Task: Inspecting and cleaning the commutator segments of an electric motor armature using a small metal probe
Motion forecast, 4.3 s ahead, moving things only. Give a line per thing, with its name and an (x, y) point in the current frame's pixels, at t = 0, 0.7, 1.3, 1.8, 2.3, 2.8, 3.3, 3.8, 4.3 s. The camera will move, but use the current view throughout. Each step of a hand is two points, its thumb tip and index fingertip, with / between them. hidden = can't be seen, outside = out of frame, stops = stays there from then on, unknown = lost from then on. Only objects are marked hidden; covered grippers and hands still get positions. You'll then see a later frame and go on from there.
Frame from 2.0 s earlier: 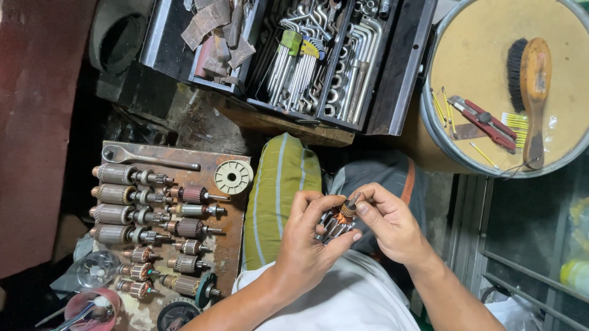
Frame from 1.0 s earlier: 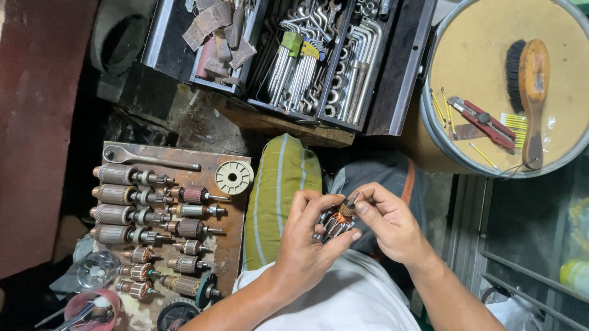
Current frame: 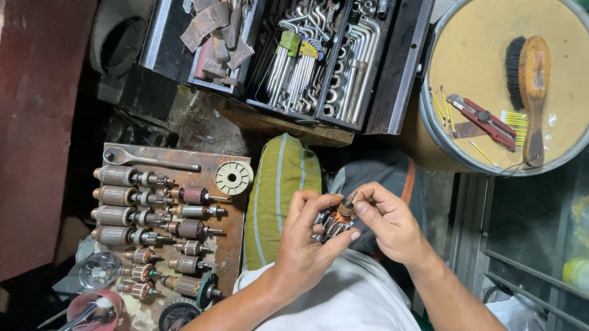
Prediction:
small copper-wound motor armature: (336, 223) (336, 220) (335, 222) (336, 218) (335, 216) (335, 216) (342, 221) (354, 225) (344, 200)
left hand: (354, 236)/(341, 200) (353, 233)/(339, 198) (353, 235)/(340, 199) (346, 231)/(338, 197) (338, 225)/(336, 192) (341, 228)/(334, 193) (335, 237)/(338, 195) (354, 248)/(354, 202) (348, 219)/(338, 184)
right hand: (359, 206)/(354, 206) (361, 210)/(355, 207) (360, 210)/(354, 207) (361, 210)/(356, 207) (363, 212)/(357, 210) (362, 212)/(356, 209) (362, 207)/(355, 204) (345, 207)/(337, 195) (350, 215)/(345, 189)

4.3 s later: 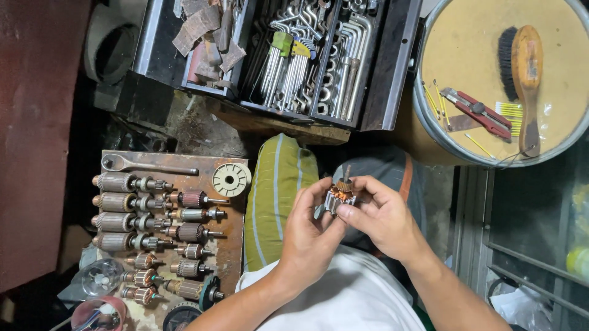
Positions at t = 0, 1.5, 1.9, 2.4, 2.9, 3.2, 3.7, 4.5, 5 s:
small copper-wound motor armature: (340, 200) (343, 213) (345, 211) (344, 211) (344, 212) (344, 213) (344, 209) (346, 198) (337, 205)
left hand: (344, 218)/(333, 183) (325, 207)/(325, 198) (324, 208)/(326, 201) (321, 200)/(320, 199) (325, 195)/(325, 196) (332, 197)/(331, 196) (327, 202)/(329, 203) (328, 230)/(331, 222) (336, 219)/(333, 179)
right hand: (346, 214)/(341, 188) (355, 211)/(339, 202) (354, 209)/(340, 198) (352, 210)/(341, 199) (343, 213)/(342, 201) (342, 215)/(342, 201) (350, 211)/(343, 195) (362, 195)/(343, 181) (346, 204)/(336, 188)

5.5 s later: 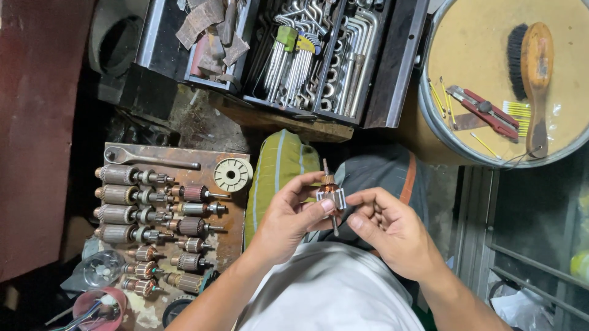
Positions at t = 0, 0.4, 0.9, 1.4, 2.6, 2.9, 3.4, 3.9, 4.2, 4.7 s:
small copper-wound motor armature: (330, 199) (335, 204) (335, 207) (336, 207) (337, 208) stops
left hand: (326, 205)/(324, 176) (325, 206)/(334, 186) (328, 210)/(333, 190) (330, 210)/(333, 190) (331, 212)/(334, 191) (331, 212)/(335, 192) (334, 218)/(334, 191) (334, 217)/(336, 194) (331, 216)/(339, 194) (335, 220)/(339, 195)
right hand: (355, 222)/(348, 204) (362, 219)/(353, 209) (366, 212)/(358, 203) (371, 205)/(362, 197) (376, 199)/(368, 193) stops

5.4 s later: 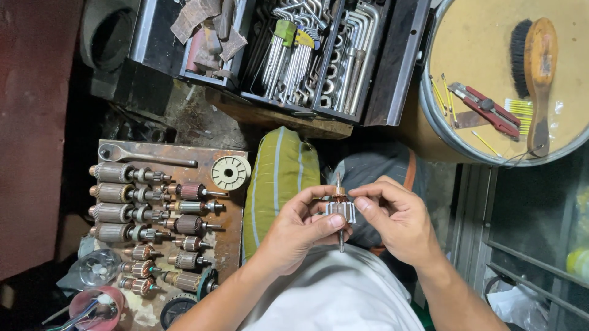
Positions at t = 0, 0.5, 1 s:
small copper-wound motor armature: (340, 211) (329, 216) (319, 207)
left hand: (336, 222)/(337, 193) (317, 218)/(328, 198) (309, 210)/(318, 192)
right hand: (362, 204)/(353, 198) (347, 204)/(343, 208) (340, 193)/(336, 196)

